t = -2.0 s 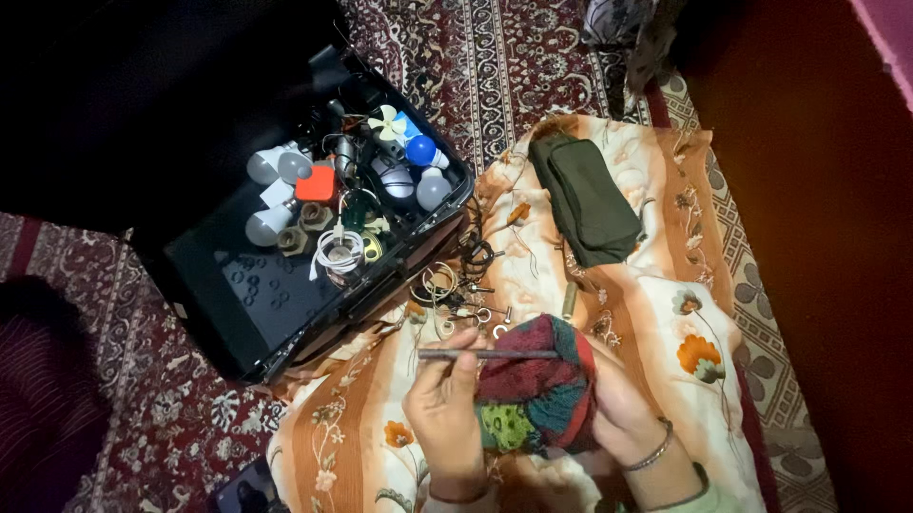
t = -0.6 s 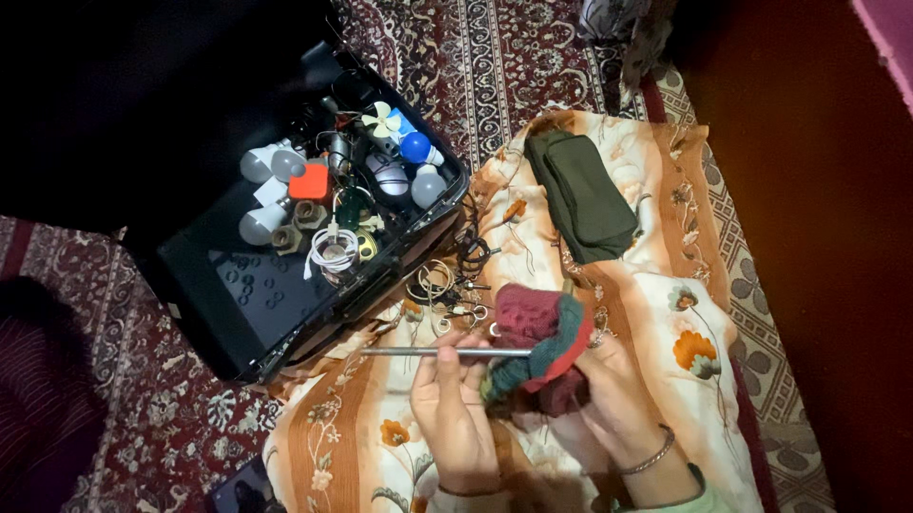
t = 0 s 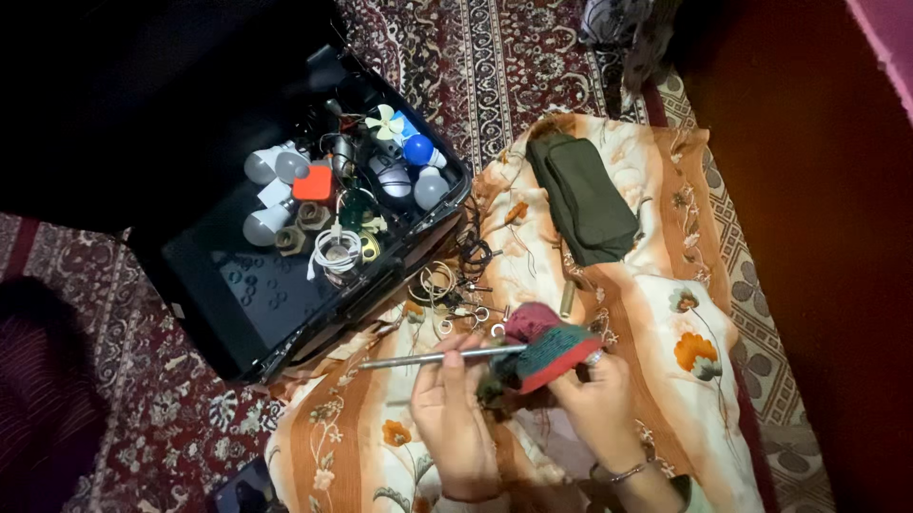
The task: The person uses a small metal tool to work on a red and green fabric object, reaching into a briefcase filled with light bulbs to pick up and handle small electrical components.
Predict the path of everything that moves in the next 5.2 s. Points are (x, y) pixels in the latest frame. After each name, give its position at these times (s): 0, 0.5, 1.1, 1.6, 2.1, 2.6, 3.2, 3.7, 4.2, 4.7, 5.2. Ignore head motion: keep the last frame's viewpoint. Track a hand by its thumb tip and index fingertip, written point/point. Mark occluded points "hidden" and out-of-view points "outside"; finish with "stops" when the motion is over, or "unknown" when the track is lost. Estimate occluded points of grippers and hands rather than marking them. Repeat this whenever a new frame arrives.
thin metal rod tool: (444, 356) (464, 369) (496, 301) (583, 313) (570, 306) (579, 324) (556, 336) (551, 344) (555, 297) (577, 300) (567, 347)
red and green knitted cloth: (542, 353) (550, 349) (540, 340) (551, 327) (527, 344) (562, 322) (578, 321) (575, 321) (529, 343) (539, 337) (578, 322)
left hand: (450, 354)/(459, 338) (517, 358)/(514, 339) (509, 357)/(502, 334) (535, 369)/(530, 360) (525, 367)/(540, 391) (518, 373)/(515, 374) (502, 370)/(495, 359) (490, 369)/(506, 384) (513, 369)/(541, 389) (531, 374)/(538, 386) (508, 380)/(520, 391)
right hand: (547, 367)/(548, 352) (547, 367)/(550, 353) (549, 356)/(552, 327) (572, 328)/(561, 319) (547, 360)/(536, 341) (587, 326)/(574, 309) (625, 306)/(607, 288) (620, 312)/(608, 288) (542, 366)/(536, 346) (559, 361)/(554, 342) (623, 309)/(612, 294)

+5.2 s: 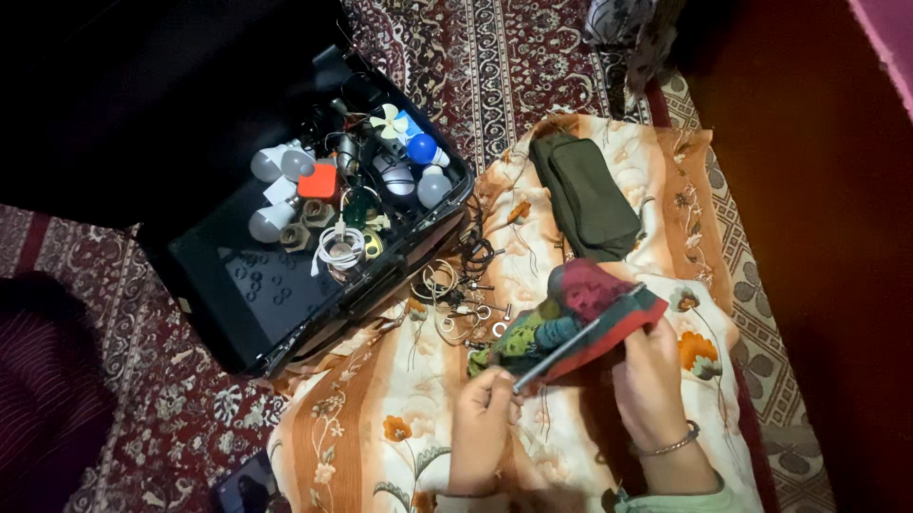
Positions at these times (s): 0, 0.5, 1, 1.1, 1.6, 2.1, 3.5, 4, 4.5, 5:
thin metal rod tool: (566, 346) (561, 341) (569, 311) (556, 298) (590, 323) (586, 358) (441, 368) (437, 339) (330, 232) (306, 182)
red and green knitted cloth: (578, 321) (587, 318) (535, 337) (526, 343) (566, 323) (588, 315) (524, 366) (522, 367) (508, 377) (503, 355)
left hand: (508, 378)/(519, 390) (513, 377)/(509, 365) (519, 374)/(525, 383) (517, 371)/(524, 379) (551, 392)/(550, 397) (554, 419)/(556, 418) (482, 368)/(481, 354) (465, 350)/(470, 344) (346, 253)/(342, 248) (317, 197)/(310, 196)
right hand: (622, 307)/(612, 293) (639, 304)/(630, 288) (546, 353)/(544, 330) (534, 364)/(535, 339) (600, 324)/(596, 306) (632, 302)/(625, 282) (530, 371)/(518, 353) (537, 354)/(524, 345) (540, 349)/(529, 340) (528, 334)/(520, 329)

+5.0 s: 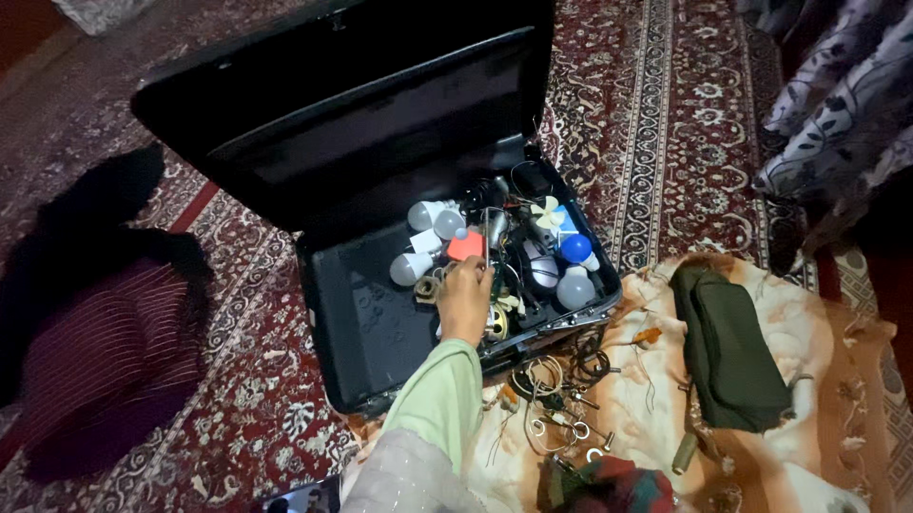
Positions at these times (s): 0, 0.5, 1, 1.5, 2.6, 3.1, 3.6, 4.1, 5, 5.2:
red and green knitted cloth: (611, 487) (609, 485) (647, 506) outside outside outside outside outside outside outside
small black and silver connector: hidden hidden hidden hidden (571, 460) (609, 459) outside outside outside outside
left hand: (491, 270)/(484, 266) (486, 262)/(482, 253) (482, 308)/(475, 279) (593, 455)/(589, 437) (570, 463)/(572, 447) (612, 476)/(617, 468) outside outside outside outside
right hand: (648, 477)/(637, 466) (649, 475)/(636, 466) (673, 484)/(657, 473) outside outside outside/(680, 502) outside outside outside outside

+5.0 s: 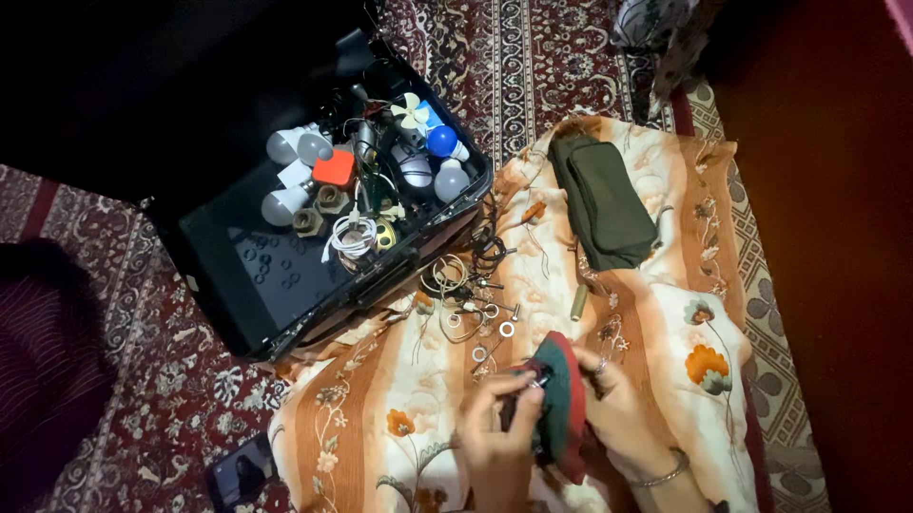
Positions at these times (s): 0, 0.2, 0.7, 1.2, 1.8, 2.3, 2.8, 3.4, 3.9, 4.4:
small black and silver connector: (538, 382) (528, 380) (539, 381) (518, 367) (520, 379) (518, 372) (522, 374) (542, 378) (527, 377) (518, 374)
left hand: (538, 393)/(531, 382) (529, 391)/(527, 385) (540, 392)/(535, 366) (521, 386)/(520, 369) (535, 393)/(522, 371) (506, 378)/(513, 362) (519, 384)/(522, 368) (541, 393)/(542, 373) (527, 387)/(526, 371) (515, 379)/(518, 364)
right hand: (567, 380)/(556, 354) (548, 395)/(544, 378) (586, 360)/(570, 344) (544, 394)/(544, 364) (547, 385)/(535, 360) (568, 366)/(558, 351) (538, 390)/(544, 367) (562, 371)/(557, 364) (546, 385)/(548, 367) (539, 392)/(540, 375)

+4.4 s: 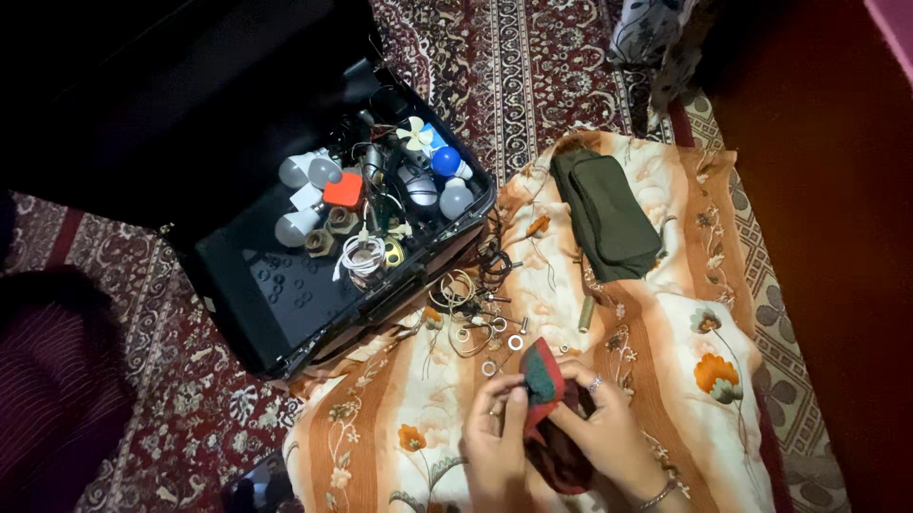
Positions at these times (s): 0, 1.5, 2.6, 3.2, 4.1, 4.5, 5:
right hand: (544, 404)/(544, 387) (543, 400)/(547, 380) (569, 382)/(561, 374) (543, 409)/(545, 385) (566, 384)/(558, 361) (544, 409)/(553, 390) (550, 404)/(556, 388)

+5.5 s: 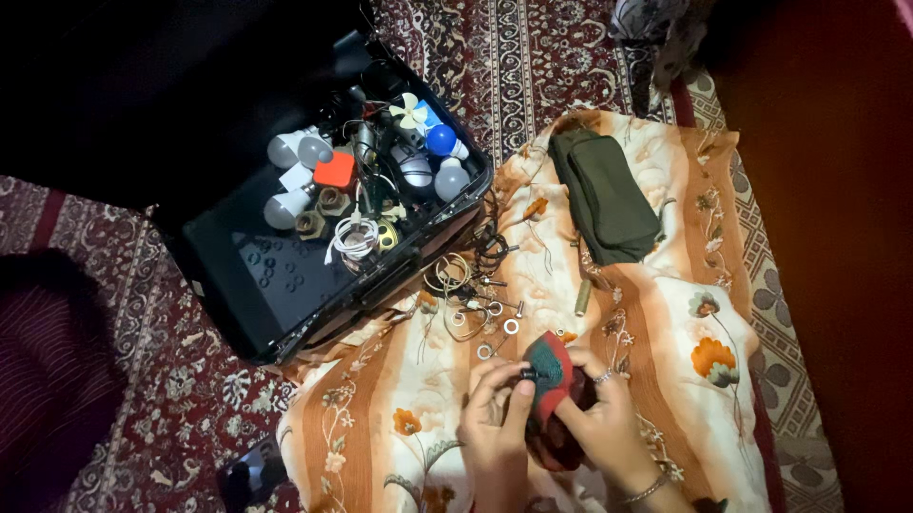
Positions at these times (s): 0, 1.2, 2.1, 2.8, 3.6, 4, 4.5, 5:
left hand: (527, 387)/(526, 372) (504, 379)/(508, 350) (527, 381)/(513, 338) (524, 381)/(525, 360) (528, 386)/(529, 369) (529, 388)/(526, 364) (527, 384)/(523, 363) (546, 387)/(539, 367)
right hand: (546, 392)/(548, 369) (539, 390)/(544, 361) (565, 375)/(563, 357) (551, 388)/(546, 371) (553, 384)/(553, 366) (569, 367)/(559, 355) (565, 371)/(562, 364) (560, 374)/(559, 360)

